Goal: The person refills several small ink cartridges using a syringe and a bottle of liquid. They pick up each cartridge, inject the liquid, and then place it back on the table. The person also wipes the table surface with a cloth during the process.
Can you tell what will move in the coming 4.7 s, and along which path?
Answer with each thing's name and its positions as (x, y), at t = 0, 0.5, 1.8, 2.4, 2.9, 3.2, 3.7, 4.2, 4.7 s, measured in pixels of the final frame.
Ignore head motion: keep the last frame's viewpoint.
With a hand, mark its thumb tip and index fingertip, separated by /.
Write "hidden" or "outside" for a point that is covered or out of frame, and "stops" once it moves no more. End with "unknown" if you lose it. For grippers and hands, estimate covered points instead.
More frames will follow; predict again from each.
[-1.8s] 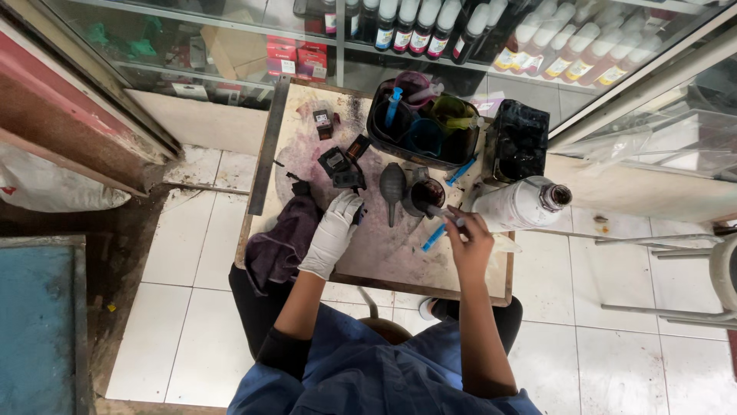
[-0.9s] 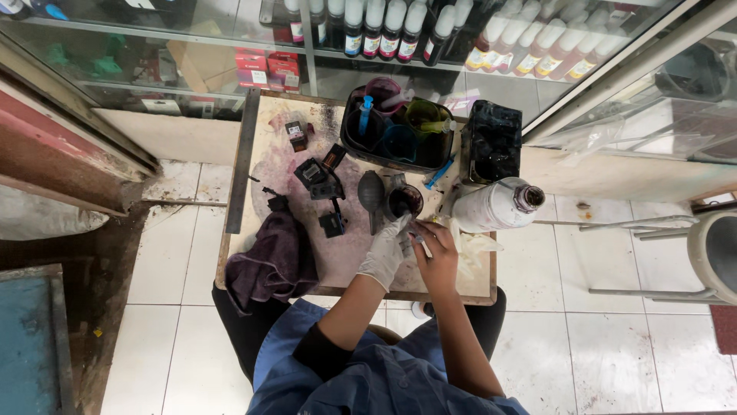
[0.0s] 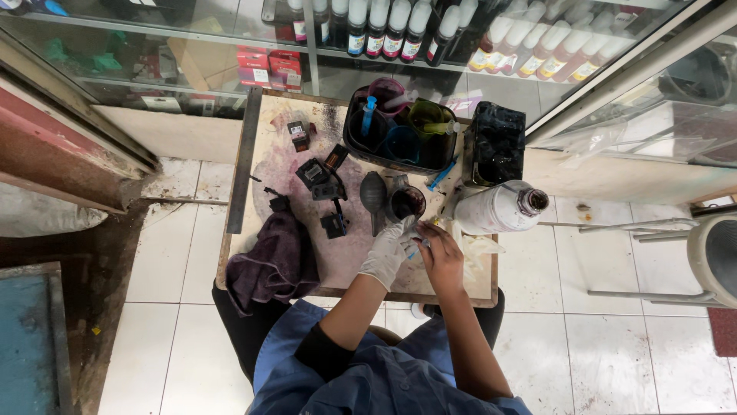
clear syringe with black ink: (416, 234) (416, 234) (438, 220) (423, 238) (429, 237) (428, 242) (428, 262) (429, 263) (431, 257)
blue-topped ink cartridge: (334, 226) (334, 226) (334, 226) (333, 225) (338, 233) (329, 236) (313, 226) (312, 227) (326, 249)
left hand: (412, 220)/(411, 222) (413, 218)/(412, 220) (365, 236)/(361, 229) (344, 251)/(331, 213) (353, 252)/(337, 222) (348, 256)/(327, 224) (328, 240)/(313, 213) (299, 228)/(315, 247) (351, 267)/(325, 234)
right hand: (416, 243)/(419, 236) (417, 244)/(419, 236) (453, 231)/(454, 228) (425, 253)/(432, 240) (435, 252)/(435, 240) (429, 256)/(426, 246) (420, 281)/(423, 259) (417, 281)/(421, 258) (439, 286)/(429, 263)

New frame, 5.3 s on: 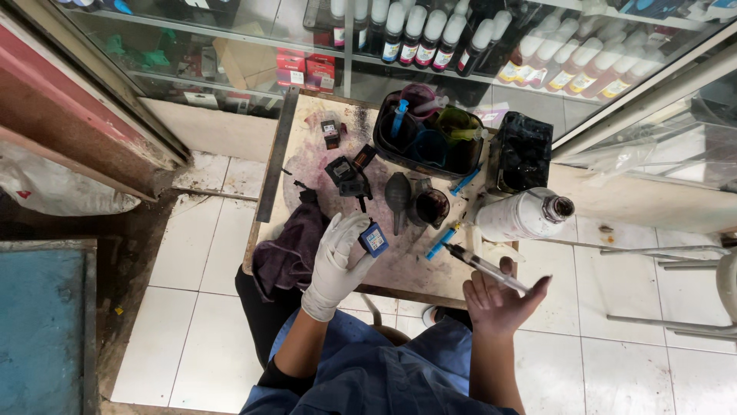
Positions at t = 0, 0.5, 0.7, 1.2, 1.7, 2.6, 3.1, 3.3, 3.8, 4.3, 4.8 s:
clear syringe with black ink: (484, 266) (458, 267) (458, 267) (456, 266) (454, 267) (454, 267) (456, 268) (456, 268) (476, 230) (437, 224) (437, 224)
blue-topped ink cartridge: (372, 240) (379, 241) (379, 242) (380, 243) (380, 243) (381, 243) (380, 244) (380, 244) (367, 239) (349, 242) (308, 246)
dark purple cloth: (286, 254) (286, 254) (286, 254) (286, 254) (286, 254) (286, 254) (286, 254) (286, 254) (286, 254) (286, 254) (281, 239)
left hand: (380, 256)/(369, 230) (386, 257)/(377, 233) (386, 256)/(378, 233) (384, 256)/(378, 233) (382, 258)/(379, 234) (382, 259)/(381, 234) (382, 260)/(381, 234) (382, 258)/(382, 234) (380, 260)/(360, 228) (369, 257)/(345, 230) (325, 258)/(300, 240)
right hand: (554, 289)/(507, 278) (525, 286)/(476, 275) (526, 286)/(477, 275) (522, 284)/(474, 275) (519, 286)/(469, 276) (518, 287)/(471, 277) (517, 287)/(474, 279) (516, 287)/(475, 280) (530, 244)/(491, 233) (464, 230)/(476, 225) (332, 274)/(331, 264)

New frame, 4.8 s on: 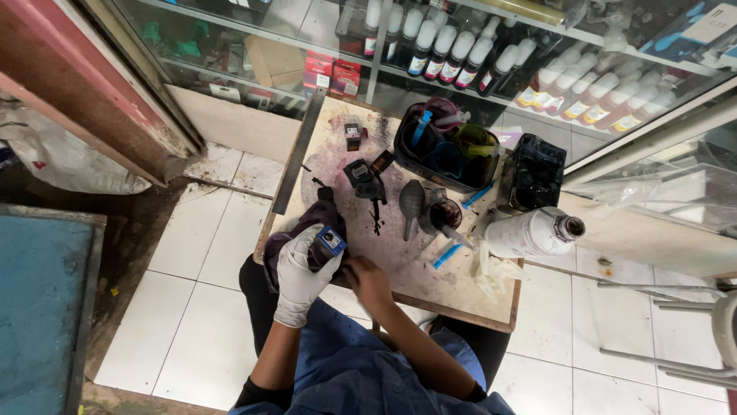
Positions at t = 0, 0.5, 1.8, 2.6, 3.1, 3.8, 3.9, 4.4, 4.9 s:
blue-topped ink cartridge: (328, 243) (343, 262) (361, 254) (344, 260) (351, 259) (335, 253) (329, 248) (321, 140) (337, 123)
dark purple cloth: (302, 234) (310, 247) (314, 247) (318, 245) (318, 248) (374, 260) (370, 272) (361, 291) (360, 286)
left hand: (343, 257)/(322, 236) (357, 270)/(349, 250) (374, 265)/(361, 246) (358, 266)/(348, 245) (360, 267)/(354, 248) (353, 270)/(331, 245) (347, 266)/(323, 240) (337, 155)/(319, 124) (347, 107)/(344, 108)
right hand: (344, 275)/(343, 266) (349, 268)/(352, 250) (374, 248)/(379, 235) (357, 259)/(359, 242) (359, 255)/(354, 244) (396, 251)/(391, 239) (398, 270)/(395, 255) (384, 281)/(376, 266) (384, 284)/(376, 269)

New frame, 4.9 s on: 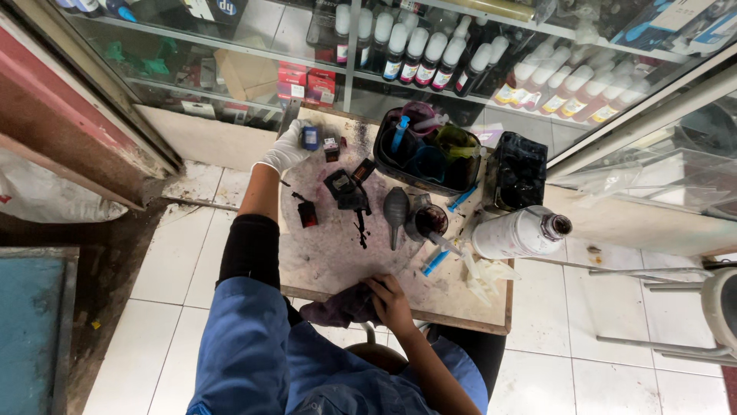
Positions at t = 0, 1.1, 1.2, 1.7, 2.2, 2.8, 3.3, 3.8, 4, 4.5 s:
dark purple cloth: (344, 307) (341, 307) (341, 307) (344, 307) (343, 308) (341, 307) (343, 309) (355, 302) (368, 302) (326, 316)
black cartridge with copper contacts: (363, 171) (367, 166) (363, 161) (353, 149) stops
plain black cartridge: (350, 201) (350, 201) (350, 201) (350, 201) (350, 201) (350, 201) (338, 170) (334, 195) (334, 195) (340, 190)
left hand: (319, 119)/(317, 120) (374, 185)/(359, 168) (370, 177)/(351, 165) (364, 155)/(343, 155) (365, 170)/(369, 149) (332, 190)/(329, 171) (347, 181)/(329, 172) (355, 242)/(368, 231) (376, 283)/(373, 264) (330, 194)/(332, 191)
right hand: (372, 298)/(363, 283) (371, 298)/(364, 284) (372, 298)/(364, 285) (374, 298)/(366, 284) (372, 301)/(365, 286) (372, 300)/(365, 286) (371, 299)/(364, 285) (390, 283)/(381, 272) (402, 265)/(395, 260) (357, 309)/(373, 281)

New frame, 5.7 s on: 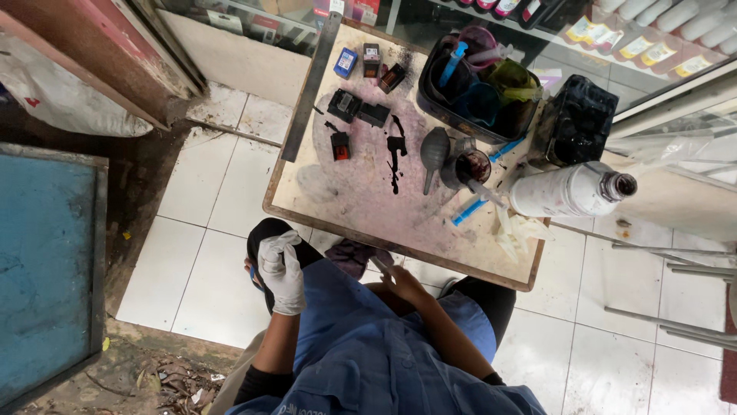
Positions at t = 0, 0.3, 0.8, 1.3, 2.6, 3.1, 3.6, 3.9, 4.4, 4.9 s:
dark purple cloth: (355, 256) (355, 256) (355, 256) (355, 256) hidden hidden (354, 254) (402, 207) (399, 213) (446, 205)
left hand: (295, 244)/(295, 244) (372, 262)/(360, 267) (373, 262)/(372, 258) (341, 245)/(342, 243) unknown
right hand: (379, 279)/(381, 275) (385, 281)/(384, 277) (397, 276)/(393, 272) (378, 244)/(378, 245) (374, 179)/(382, 169) (376, 184)/(381, 170) (381, 275)/(377, 263) (442, 197)/(452, 182) (430, 244)/(441, 223) (444, 198)/(436, 181)

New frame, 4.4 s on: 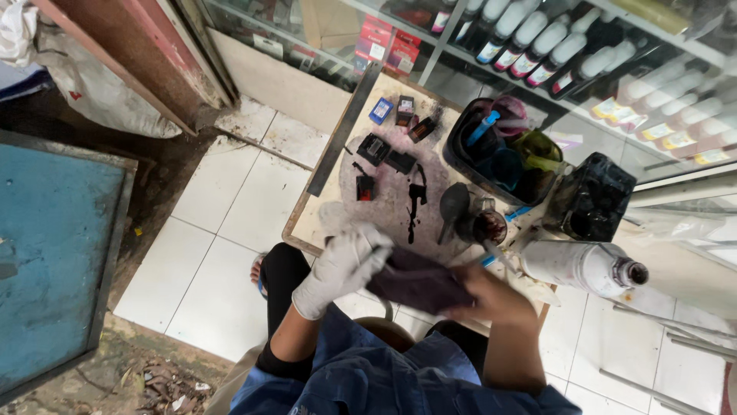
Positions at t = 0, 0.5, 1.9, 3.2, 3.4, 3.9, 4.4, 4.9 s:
dark purple cloth: (417, 282) (500, 274) (415, 254) (419, 262) (422, 250) (425, 232) (415, 296) (416, 275)
left hand: (390, 260)/(395, 256) (413, 313)/(433, 292) (281, 225)/(294, 216) (266, 227)/(279, 215) (277, 227)/(289, 216) (265, 239)/(278, 227) (276, 235)/(290, 224) (274, 238)/(291, 227)
right hand: (445, 320)/(457, 298) (464, 277)/(459, 260) (400, 206)/(404, 177) (394, 220)/(409, 192) (398, 206)/(414, 179) (403, 187)/(414, 164) (389, 251)/(386, 236) (412, 201)/(419, 188)

